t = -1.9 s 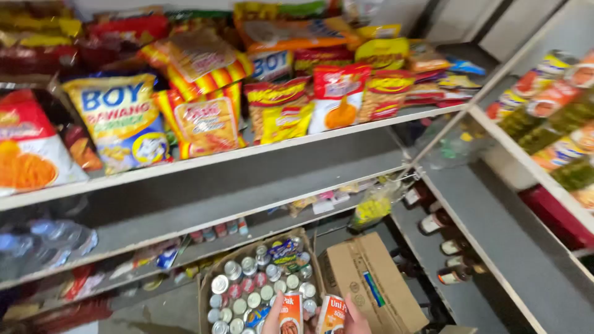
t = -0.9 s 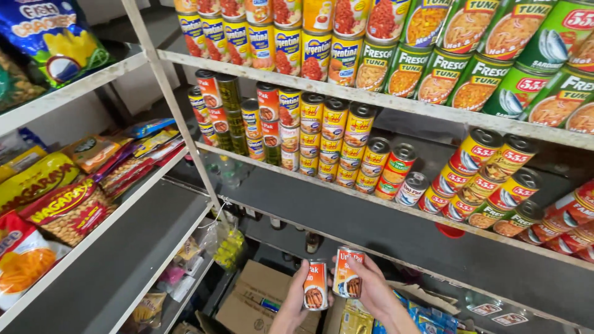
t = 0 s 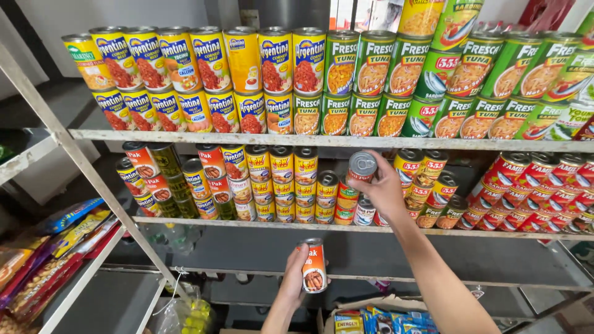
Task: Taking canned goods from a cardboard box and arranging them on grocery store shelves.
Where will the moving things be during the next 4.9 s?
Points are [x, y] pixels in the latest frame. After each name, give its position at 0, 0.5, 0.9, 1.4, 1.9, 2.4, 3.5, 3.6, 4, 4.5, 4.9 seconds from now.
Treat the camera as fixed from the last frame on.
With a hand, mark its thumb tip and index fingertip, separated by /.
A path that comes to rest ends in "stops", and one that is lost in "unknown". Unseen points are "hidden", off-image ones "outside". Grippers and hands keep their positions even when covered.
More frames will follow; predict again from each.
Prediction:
orange Uni-Pak squid can: [360, 173] [357, 164] [354, 164] [347, 168] stops
orange Uni-Pak squid can: [313, 266] [304, 260] [306, 258] [329, 203] [338, 195] [335, 171] [331, 165] [330, 165] [316, 169] stops
left hand: [304, 245]/[317, 248] [295, 238]/[309, 242] [300, 238]/[310, 239] [333, 199]/[328, 179] [349, 202]/[332, 165] [345, 182]/[339, 167] [336, 171]/[331, 160] [334, 173]/[330, 157] [326, 219]/[323, 204] [280, 322]/[276, 309] outside
right hand: [349, 183]/[361, 152] [348, 167]/[358, 144] [348, 175]/[366, 152] [327, 230]/[343, 198] [338, 217]/[352, 191] [339, 203]/[349, 178] [330, 220]/[333, 205] [329, 222]/[332, 208] [321, 245]/[320, 227] [281, 311]/[276, 294] outside

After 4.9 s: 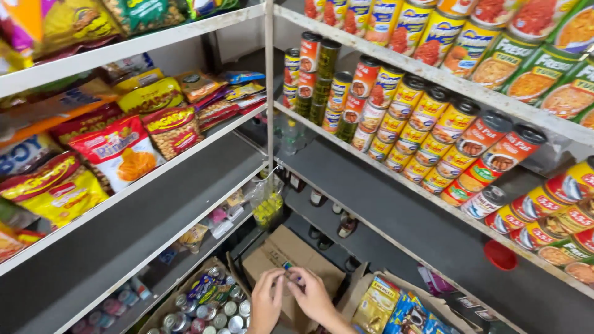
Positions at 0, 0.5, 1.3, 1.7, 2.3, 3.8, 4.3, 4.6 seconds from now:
left hand: [282, 278]/[282, 272] outside outside outside outside outside outside outside
right hand: [289, 284]/[290, 268] outside outside outside outside outside outside outside

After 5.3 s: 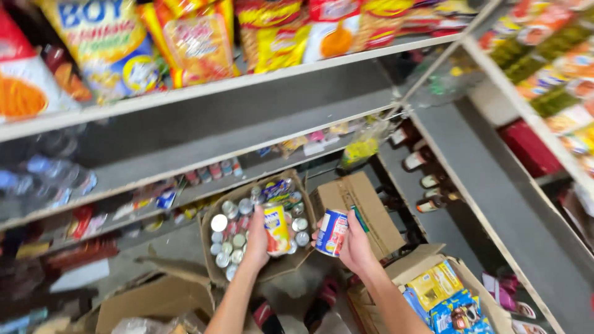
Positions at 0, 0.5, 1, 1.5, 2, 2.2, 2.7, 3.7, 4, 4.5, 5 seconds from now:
yellow Argentina corned beef can: [276, 230] [386, 242] [530, 285] [568, 298] [553, 271] [556, 270] [558, 276] [545, 270] [560, 272] outside outside
blue corned beef can: [331, 233] [471, 273] outside outside outside outside outside outside outside outside outside
left hand: [256, 207]/[282, 213] [385, 211]/[398, 231] [535, 252]/[543, 277] [583, 271]/[582, 286] [567, 245]/[568, 263] [572, 245]/[570, 264] [574, 252]/[570, 269] [561, 245]/[558, 261] [575, 246]/[577, 263] outside outside
right hand: [353, 210]/[328, 215] [471, 254]/[455, 244] outside outside outside outside outside outside outside outside outside

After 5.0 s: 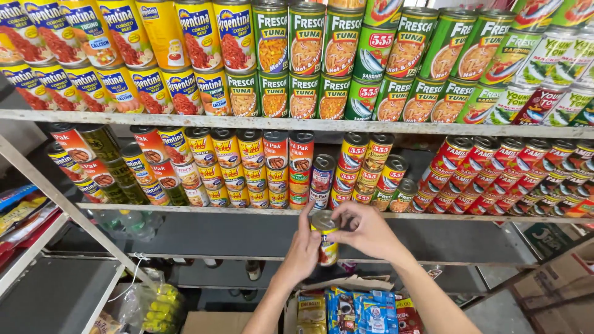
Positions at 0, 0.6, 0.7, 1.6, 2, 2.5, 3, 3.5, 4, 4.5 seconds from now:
yellow Argentina corned beef can: [325, 238] [343, 159] [342, 153] [332, 150] [332, 151] [330, 150] [329, 149] stops
left hand: [317, 231]/[311, 201] [335, 203]/[321, 180] [335, 207]/[322, 183] [340, 209]/[326, 186] [340, 212]/[327, 192] [338, 215]/[326, 196] [340, 215]/[326, 195] [345, 201]/[326, 176] [335, 213]/[317, 189] [330, 283]/[320, 260]
right hand: [329, 240]/[333, 223] [350, 162]/[357, 154] [350, 156]/[355, 148] [339, 150]/[346, 144] [339, 148]/[346, 142] [337, 144]/[346, 139] [340, 146]/[344, 133] [342, 149]/[349, 132] [334, 198]/[345, 181] [334, 283]/[337, 272]

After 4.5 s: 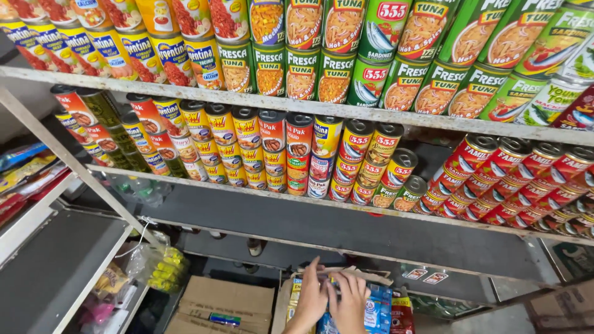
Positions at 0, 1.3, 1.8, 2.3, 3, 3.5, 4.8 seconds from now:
left hand: [326, 282]/[318, 257] outside outside outside outside outside outside
right hand: [329, 284]/[334, 273] outside outside outside outside outside outside

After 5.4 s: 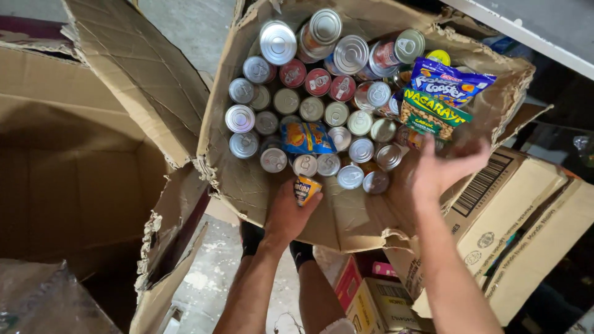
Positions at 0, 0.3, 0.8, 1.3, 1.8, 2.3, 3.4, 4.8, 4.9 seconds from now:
orange-yellow Argentina can: [305, 190] [314, 192] [303, 132] [304, 127] [294, 133] [297, 147] hidden hidden hidden
blue corned beef can: [405, 47] [405, 47] [405, 47] [405, 47] [405, 47] [411, 105] hidden hidden hidden
green Nagaraya and purple snack packets: [443, 97] [433, 98] [391, 165] [342, 165] [342, 165] [342, 165] [342, 165] hidden hidden
left hand: [320, 195]/[298, 179] [322, 188]/[315, 183] [291, 111]/[310, 121] [291, 104]/[313, 114] [282, 109]/[304, 117] [290, 125]/[305, 137] unknown
right hand: [429, 136]/[475, 138] [425, 115]/[483, 82] [412, 153]/[408, 143] [389, 125]/[397, 118] [367, 99]/[392, 73] [385, 122]/[412, 102] unknown

